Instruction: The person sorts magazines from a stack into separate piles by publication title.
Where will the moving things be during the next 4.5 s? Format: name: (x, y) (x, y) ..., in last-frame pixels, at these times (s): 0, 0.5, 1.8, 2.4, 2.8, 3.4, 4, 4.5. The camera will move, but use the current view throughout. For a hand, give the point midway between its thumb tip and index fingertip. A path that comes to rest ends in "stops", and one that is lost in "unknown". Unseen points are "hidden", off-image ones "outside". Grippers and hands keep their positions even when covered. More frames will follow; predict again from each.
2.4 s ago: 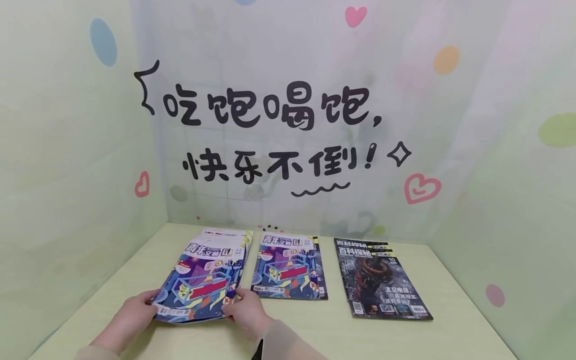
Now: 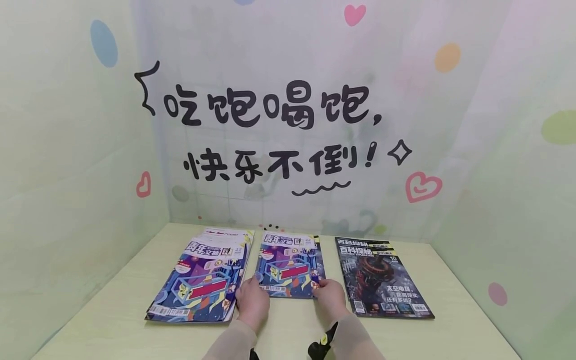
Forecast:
left hand: (248, 282) (249, 282) (252, 293) (251, 293) (252, 293) (252, 293) (253, 291) (249, 287)
right hand: (307, 286) (308, 290) (317, 295) (318, 292) (317, 292) stops

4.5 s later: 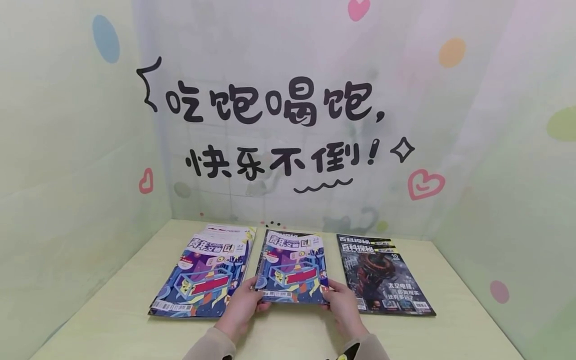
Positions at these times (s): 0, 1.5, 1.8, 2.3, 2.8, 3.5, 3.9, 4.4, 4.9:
purple illustrated magazine: (292, 267) (206, 277) (202, 282) (202, 285) (197, 284) stops
dark science magazine: (293, 234) (293, 234) (293, 234) (293, 234) (293, 234) (292, 262) (291, 261) (292, 262) (293, 268)
left hand: (251, 283) (153, 296) (151, 298) (154, 290) (230, 280) (259, 274) (255, 281) stops
right hand: (315, 286) (227, 292) (219, 301) (229, 301) (262, 289) (310, 280) (309, 285) (310, 286) (320, 284)

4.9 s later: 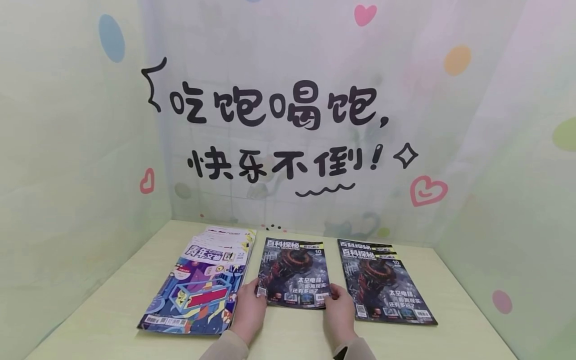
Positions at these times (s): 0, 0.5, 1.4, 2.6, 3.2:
dark science magazine: (293, 272) (294, 273) (295, 274) (301, 268) (341, 277)
left hand: (251, 285) (251, 287) (250, 283) (258, 283) (301, 297)
right hand: (320, 289) (322, 288) (319, 291) (327, 288) (371, 299)

